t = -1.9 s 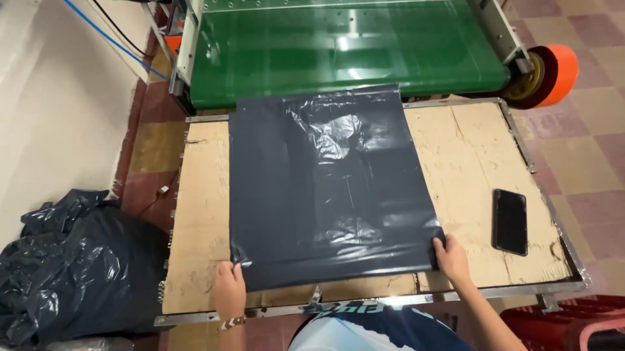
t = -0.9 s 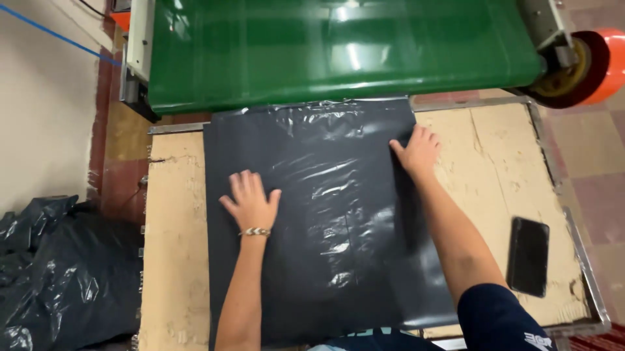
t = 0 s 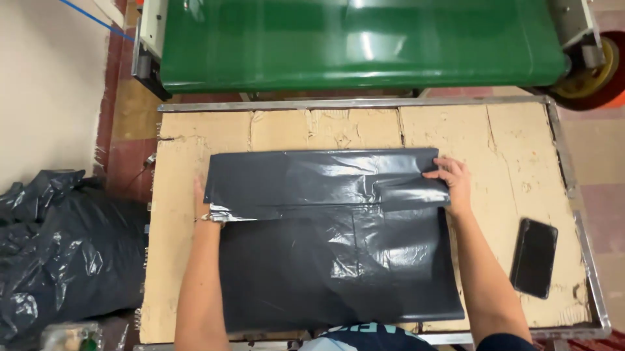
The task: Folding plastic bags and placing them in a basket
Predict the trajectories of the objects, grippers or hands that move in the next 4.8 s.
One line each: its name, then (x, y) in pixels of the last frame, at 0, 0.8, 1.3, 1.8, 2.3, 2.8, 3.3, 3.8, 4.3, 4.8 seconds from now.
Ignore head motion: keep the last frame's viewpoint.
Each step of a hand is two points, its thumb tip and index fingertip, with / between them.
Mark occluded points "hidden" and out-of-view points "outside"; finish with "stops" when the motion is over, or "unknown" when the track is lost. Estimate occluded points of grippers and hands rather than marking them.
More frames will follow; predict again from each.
black plastic bag: (334, 239) (342, 239) (330, 217) (326, 228) (328, 229) (334, 229) (329, 228) (330, 263) (376, 232) (379, 237)
left hand: (227, 187)/(227, 168) (252, 165)/(245, 148) (206, 183)/(202, 182) (240, 277)/(240, 276) (290, 262)/(265, 235) (343, 221)/(336, 190) (278, 275)/(258, 243) (329, 299)/(316, 294) (317, 231)/(306, 236) (333, 228)/(322, 224)
right hand: (429, 180)/(426, 173) (411, 161)/(415, 141) (464, 171)/(471, 170) (434, 264)/(437, 254) (369, 251)/(381, 217) (335, 216)/(349, 181) (375, 220)/(391, 194) (320, 316)/(316, 300) (377, 285)/(384, 287) (402, 294)/(405, 306)

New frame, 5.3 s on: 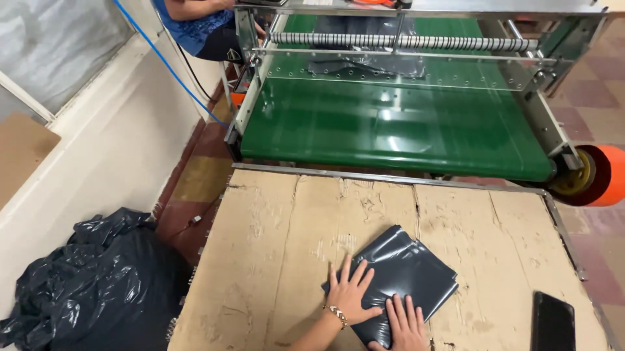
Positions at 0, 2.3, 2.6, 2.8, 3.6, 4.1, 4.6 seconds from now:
black plastic bag: (398, 283) outside outside outside hidden hidden hidden
right hand: (365, 341)/(390, 298) outside outside outside (422, 290)/(431, 265) (407, 291)/(423, 268) (406, 291)/(423, 270)

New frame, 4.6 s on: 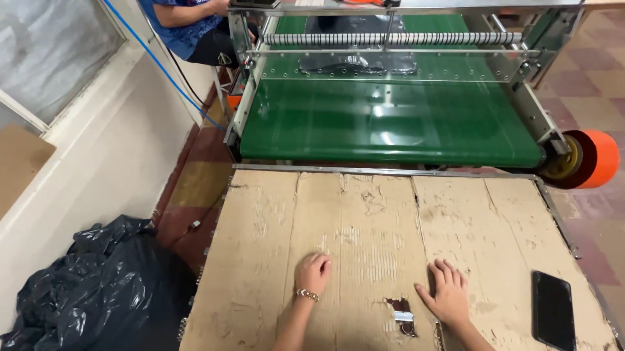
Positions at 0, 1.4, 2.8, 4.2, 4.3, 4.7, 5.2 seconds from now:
black plastic bag: (356, 47) (356, 47) (356, 47) (356, 47) (356, 47) (359, 141) (346, 228)
left hand: (326, 261)/(328, 262) (335, 256)/(334, 257) (344, 253)/(342, 257) (328, 165)/(340, 168) (320, 168)/(334, 169) (310, 204)/(312, 211) outside
right hand: (416, 285)/(430, 264) (384, 274)/(396, 251) (379, 272)/(389, 251) (377, 269)/(386, 249) (377, 270)/(386, 249) (421, 256)/(420, 259) (459, 317)/(450, 309)

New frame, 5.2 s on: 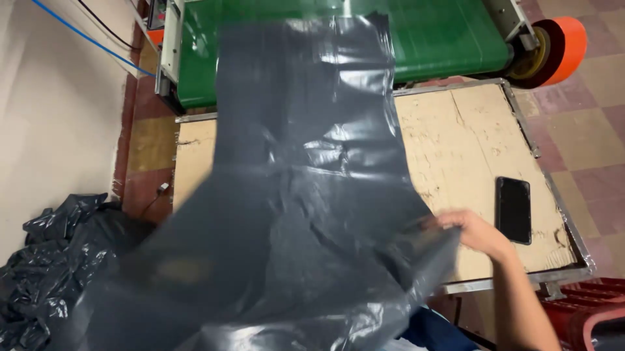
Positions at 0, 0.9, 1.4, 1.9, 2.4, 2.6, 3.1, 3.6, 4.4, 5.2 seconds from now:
black plastic bag: (298, 195) (324, 154) (331, 177) (334, 184) (330, 180) (327, 179) (325, 171) (329, 177) (334, 198) (340, 209)
left hand: (237, 341)/(246, 335) (238, 246)/(231, 260) (238, 278)/(233, 285) (302, 262)/(285, 232) (275, 188)/(258, 169) (312, 174)/(309, 151) (299, 155)/(288, 136) (304, 153)/(300, 133) (237, 148)/(225, 136) (242, 156)/(238, 150)
right hand: (434, 239)/(425, 233) (426, 209)/(436, 196) (440, 244)/(451, 228) (373, 248)/(373, 219) (369, 172)/(378, 148) (316, 172)/(313, 151) (380, 98)/(405, 85) (391, 100)/(395, 95) (387, 124)/(385, 116) (395, 134)/(390, 130)

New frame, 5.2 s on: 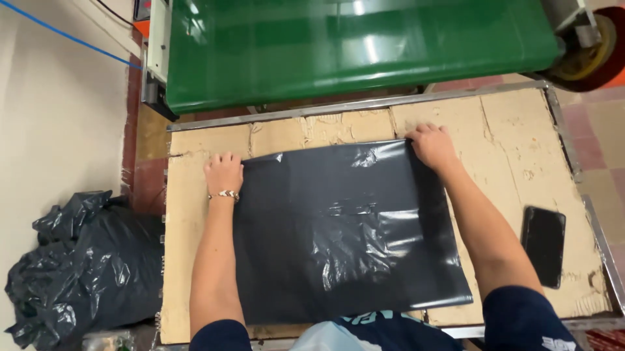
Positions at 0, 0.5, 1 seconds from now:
black plastic bag: (347, 232) (342, 220) (340, 233)
left hand: (241, 166)/(237, 161) (213, 201)/(211, 199) (233, 285)/(243, 285)
right hand: (412, 144)/(408, 138) (456, 163)/(459, 159) (447, 263)/(450, 259)

